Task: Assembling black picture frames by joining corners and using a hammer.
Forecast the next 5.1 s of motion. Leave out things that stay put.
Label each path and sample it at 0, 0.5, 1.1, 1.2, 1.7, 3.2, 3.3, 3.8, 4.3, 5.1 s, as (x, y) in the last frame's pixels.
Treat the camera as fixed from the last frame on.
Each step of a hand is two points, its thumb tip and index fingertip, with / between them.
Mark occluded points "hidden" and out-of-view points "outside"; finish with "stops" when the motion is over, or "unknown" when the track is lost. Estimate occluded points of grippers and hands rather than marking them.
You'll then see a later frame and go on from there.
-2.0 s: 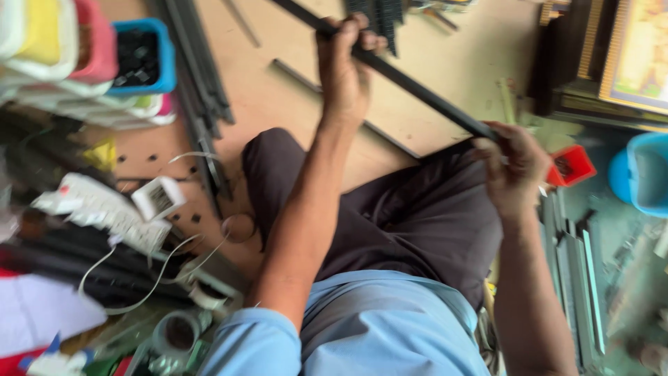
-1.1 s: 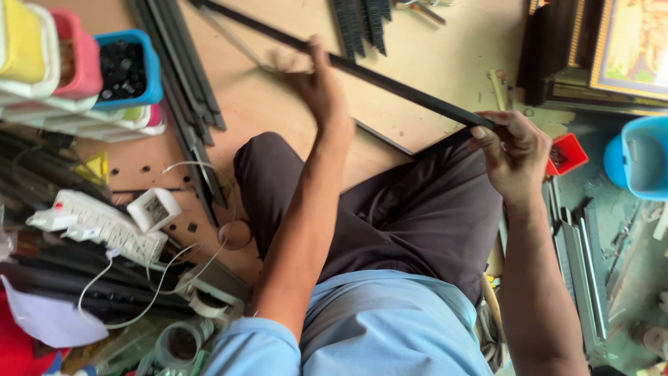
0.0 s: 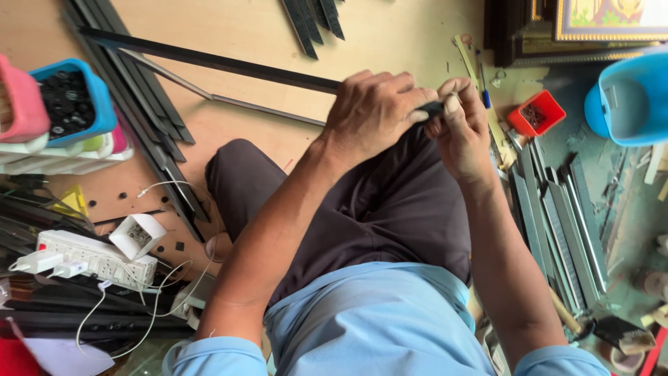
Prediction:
black picture frame: (261, 71) (269, 72) (261, 74) (260, 74) (258, 74) (263, 57) (263, 57) (264, 63) (263, 62) (289, 73)
left hand: (423, 118)/(432, 94) (425, 104)/(438, 92) (421, 102)/(435, 98) (420, 103)/(434, 97) (424, 107)/(436, 98) (451, 113)/(407, 102) (454, 114)/(406, 102) (443, 120)/(409, 105) (445, 118)/(409, 105) (450, 103)/(401, 110)
right hand: (454, 98)/(446, 95) (463, 97)/(450, 97) (454, 103)/(447, 98) (454, 103)/(448, 99) (450, 104)/(447, 98) (460, 94)/(433, 100) (460, 97)/(433, 101) (435, 119)/(445, 102) (438, 115)/(440, 102) (569, 110)/(566, 107)

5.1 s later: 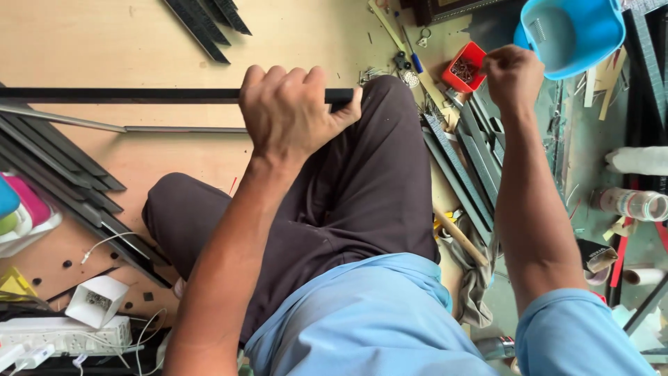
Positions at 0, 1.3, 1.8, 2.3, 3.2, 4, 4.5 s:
black picture frame: (167, 96) (165, 94) (176, 93) (153, 94) (118, 96) (141, 95) (151, 97)
small metal nail: hidden hidden hidden hidden (400, 98) (344, 91) (331, 92)
right hand: (490, 58)/(487, 55) (483, 74)/(487, 61) (504, 97)/(505, 87) (474, 79)/(482, 76) (397, 104)/(411, 78) (351, 80)/(355, 91) (347, 83)/(345, 93)

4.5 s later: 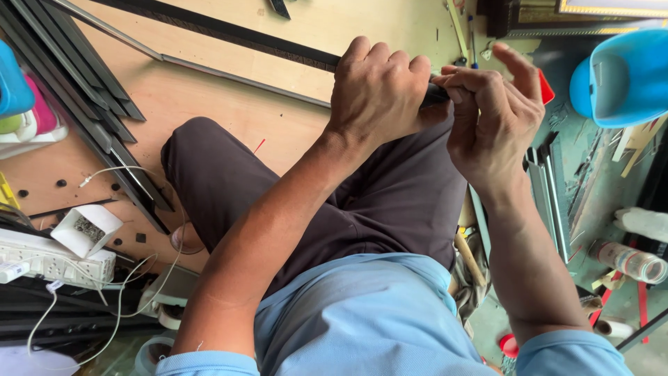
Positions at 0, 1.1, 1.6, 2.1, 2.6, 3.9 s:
black picture frame: (245, 38) (227, 27) (238, 30) (239, 27) (230, 32) (263, 50)
wooden-handled hammer: (471, 260) (471, 260) (471, 260) (469, 259) (608, 167) (564, 138)
right hand: (460, 75)/(453, 85) (437, 108)/(460, 37) (469, 127)/(501, 89) (455, 234)/(465, 231) (576, 198)/(590, 173) (565, 193)/(565, 180)

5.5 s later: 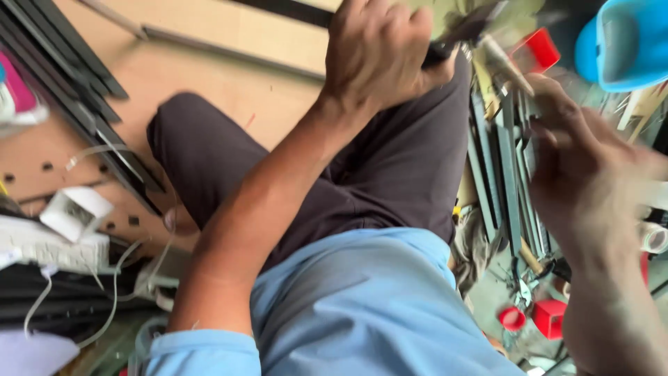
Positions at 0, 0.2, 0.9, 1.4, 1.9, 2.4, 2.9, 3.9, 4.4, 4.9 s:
black picture frame: (287, 9) (265, 10) outside outside outside outside (189, 5) outside (176, 1) (169, 2)
wooden-handled hammer: (509, 71) (586, 82) (469, 226) stops
left hand: (459, 50)/(398, 48) (447, 45)/(405, 49) outside outside (51, 99)/(82, 88) (196, 46)/(136, 36) (399, 65)/(398, 8) (393, 48)/(403, 18) (393, 59)/(401, 26) (419, 85)/(365, 47)
right hand: (584, 130)/(594, 80) (572, 143)/(577, 113) (491, 170)/(503, 154) (543, 81)/(526, 32) (496, 19)/outside (405, 48)/(409, 36) (404, 44)/(418, 17) (426, 27)/(395, 35) (420, 36)/(396, 46) (417, 40)/(404, 31)

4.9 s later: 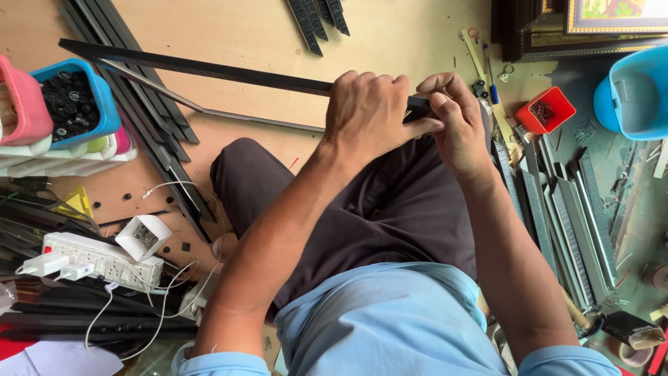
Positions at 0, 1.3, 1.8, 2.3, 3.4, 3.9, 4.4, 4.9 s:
black picture frame: (245, 75) (244, 64) (280, 71) (300, 66) (248, 61) (238, 61) (245, 64) (244, 60)
small metal nail: hidden hidden hidden hidden (472, 129) (455, 115) (431, 98) (430, 99)
left hand: (441, 133)/(394, 103) (446, 129)/(400, 109) (444, 107)/(391, 112) (445, 102)/(387, 114) (446, 109)/(399, 105) (441, 110)/(400, 109) (445, 116)/(399, 111) (456, 123)/(400, 110)
right hand: (438, 97)/(427, 89) (432, 121)/(428, 100) (580, 101)/(577, 94) (547, 104)/(549, 91) (484, 130)/(478, 115) (471, 127)/(464, 108) (453, 97)/(447, 97) (440, 96)/(440, 99)

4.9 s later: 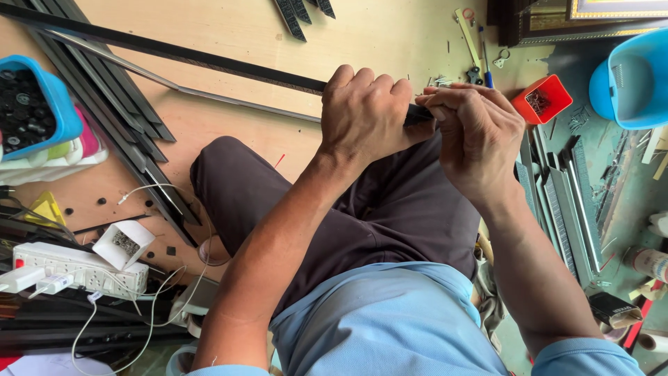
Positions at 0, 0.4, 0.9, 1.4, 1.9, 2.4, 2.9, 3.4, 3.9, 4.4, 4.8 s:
black picture frame: (214, 59) (217, 64) (224, 63) (224, 60) (222, 61) (220, 59) (246, 61) (193, 60) (200, 64) (199, 65) (242, 55)
wooden-handled hammer: (486, 249) (486, 249) (486, 249) (486, 249) (486, 249) (486, 249) (488, 264) (591, 171) (516, 91) (465, 103) hidden
small metal nail: (421, 100) hidden hidden hidden hidden hidden hidden (389, 68) (391, 75) (390, 80) hidden
left hand: (448, 123)/(388, 110) (448, 124)/(388, 109) (434, 119)/(389, 106) (443, 115)/(395, 96) (445, 114)/(392, 100) (445, 110)/(388, 104) (433, 93)/(382, 90) (408, 77)/(359, 79) (403, 79)/(352, 81) (406, 88)/(353, 82) (399, 75)/(356, 71)
right hand: (432, 97)/(431, 100) (435, 102)/(430, 107) (421, 118)/(432, 62) (422, 117)/(425, 53) (419, 115)/(429, 71) (472, 123)/(515, 79) (475, 233)/(478, 224) (558, 184)/(554, 162) (562, 141)/(543, 93) (504, 150)/(479, 106) (523, 152)/(511, 131)

